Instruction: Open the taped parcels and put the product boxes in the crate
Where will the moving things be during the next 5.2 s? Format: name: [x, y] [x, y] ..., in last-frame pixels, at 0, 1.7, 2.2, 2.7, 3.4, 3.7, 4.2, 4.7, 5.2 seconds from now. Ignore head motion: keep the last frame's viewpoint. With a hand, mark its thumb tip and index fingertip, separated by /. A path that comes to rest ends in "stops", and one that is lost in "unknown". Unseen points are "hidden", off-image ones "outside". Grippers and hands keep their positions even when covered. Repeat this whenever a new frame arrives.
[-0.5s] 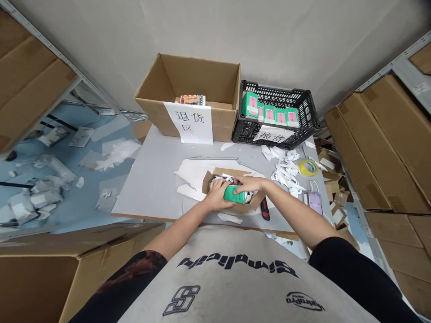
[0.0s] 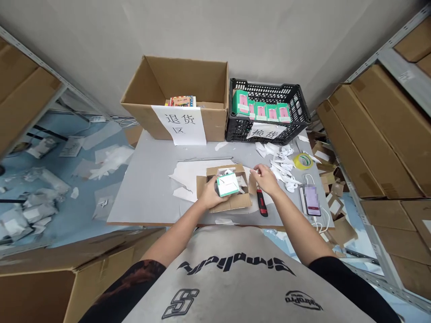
green and pink product box: [228, 185] [179, 161] [174, 161] [212, 160] [238, 176] [222, 179] [228, 173] [226, 177] [217, 187]
left hand: [230, 196]/[225, 178] [174, 159]/[171, 153] [170, 158]/[166, 154] [205, 155]/[205, 151] [212, 172]/[227, 175] [221, 179]/[227, 179] [220, 183]/[219, 167] [225, 197]/[216, 175] [216, 193]/[214, 177]
right hand: [249, 175]/[249, 173] [210, 168]/[211, 165] [209, 157]/[209, 157] [229, 171]/[232, 162] [251, 168]/[257, 156] [223, 187]/[226, 155] [229, 189]/[230, 172] [233, 200]/[234, 171] [232, 205]/[225, 197]

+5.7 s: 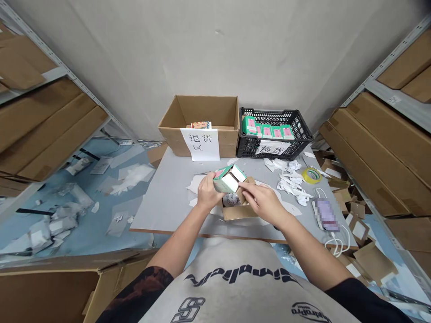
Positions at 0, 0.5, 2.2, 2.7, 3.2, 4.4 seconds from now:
green and pink product box: [229, 179] [228, 185] [232, 185] [212, 170] [206, 192] [210, 188]
cream white bottle: hidden hidden hidden [268, 164] [241, 195] [249, 186]
left hand: [228, 189]/[218, 174] [230, 194]/[222, 178] [223, 191]/[226, 179] [212, 185]/[203, 171] [204, 192]/[197, 190] [251, 195]/[249, 185]
right hand: [248, 194]/[240, 188] [237, 188]/[229, 182] [244, 194]/[245, 188] [293, 165]/[293, 158] [250, 173]/[251, 172] [255, 176]/[252, 179]

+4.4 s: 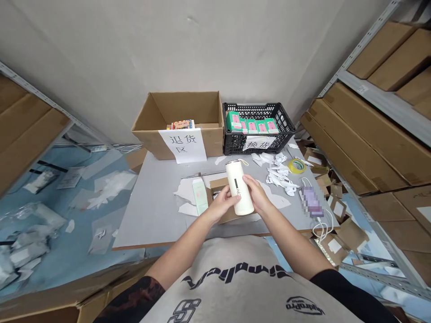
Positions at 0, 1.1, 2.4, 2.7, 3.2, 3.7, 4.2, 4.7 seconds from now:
green and pink product box: [200, 196] [200, 196] [197, 200] [202, 199] [184, 196] [180, 211] [178, 213] [182, 211]
cream white bottle: [239, 188] [228, 193] [214, 200] [231, 205] [220, 200] [184, 210] [184, 206] [182, 204]
left hand: [241, 197]/[239, 186] [228, 197]/[227, 185] [193, 194]/[193, 193] [202, 193]/[193, 187] [191, 208]/[179, 202] [183, 223]/[181, 213] [187, 223]/[174, 208] [187, 220]/[175, 205]
right hand: [244, 177]/[241, 180] [230, 188]/[232, 179] [214, 195]/[221, 183] [233, 199]/[238, 189] [221, 199]/[228, 186] [186, 207]/[196, 192] [181, 211]/[194, 191] [175, 214]/[183, 191]

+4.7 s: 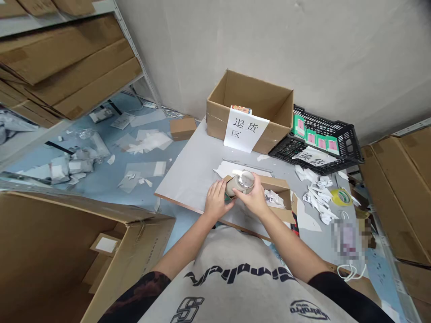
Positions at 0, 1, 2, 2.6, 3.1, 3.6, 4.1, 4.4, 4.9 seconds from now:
green and pink product box: [231, 189] [229, 191] [233, 187] [232, 186] [228, 188] [229, 188] [228, 184] [260, 170] [355, 139]
cream white bottle: [242, 184] [231, 189] [230, 186] hidden hidden hidden hidden hidden hidden
left hand: [233, 199]/[228, 182] [229, 197]/[228, 185] [232, 199]/[230, 188] [227, 193]/[231, 187] [228, 198]/[229, 188] [226, 198]/[230, 192] [223, 195]/[219, 177] [258, 177]/[252, 151] [357, 139]/[344, 130]
right hand: [235, 190]/[246, 173] [232, 195]/[227, 182] [246, 180]/[244, 174] [240, 185]/[236, 179] [229, 194]/[226, 189] [228, 197]/[230, 189] [230, 190]/[235, 176] [269, 169]/[281, 151] [358, 149]/[361, 142]

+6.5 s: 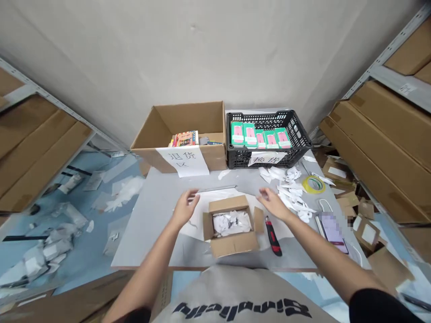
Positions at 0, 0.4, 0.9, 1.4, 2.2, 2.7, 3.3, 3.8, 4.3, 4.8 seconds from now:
open small carton with paper stuffing: [231, 225] [229, 227] [302, 193] [376, 181] hidden hidden hidden hidden hidden hidden
taped parcel with two white labels: hidden hidden hidden hidden hidden [145, 285] [145, 285] [143, 288] [127, 319] outside
crumpled white paper wad: hidden hidden [248, 217] [248, 217] [262, 210] hidden hidden hidden hidden hidden
left hand: [200, 195]/[200, 191] [203, 227]/[207, 219] [266, 193]/[265, 184] [241, 212]/[240, 210] [185, 258]/[184, 251] outside outside unknown
right hand: [256, 195]/[258, 191] [254, 220]/[248, 222] [348, 213]/[324, 203] [282, 219]/[282, 214] [260, 208]/[262, 201] outside/[88, 315] outside [144, 304]/[143, 304] outside/[119, 314] outside

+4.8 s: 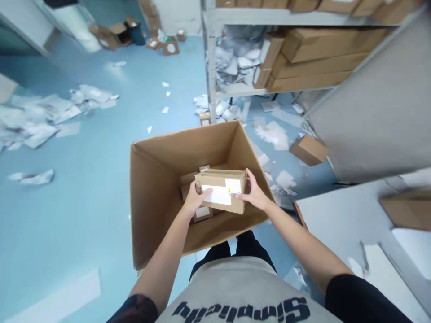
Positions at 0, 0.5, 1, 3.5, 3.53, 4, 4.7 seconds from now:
taped parcel with two white labels: [220, 190] [368, 260] [426, 297] hidden hidden hidden [349, 251]
taped parcel with one white label: [203, 213] hidden hidden [203, 211] [203, 211] [208, 210] [216, 175]
left hand: [213, 190]/[203, 180] [350, 244]/[346, 226] [404, 296]/[387, 284] unknown
right hand: [239, 197]/[246, 172] [400, 287]/[383, 273] outside [211, 214]/[211, 211] [211, 214]/[211, 211] unknown

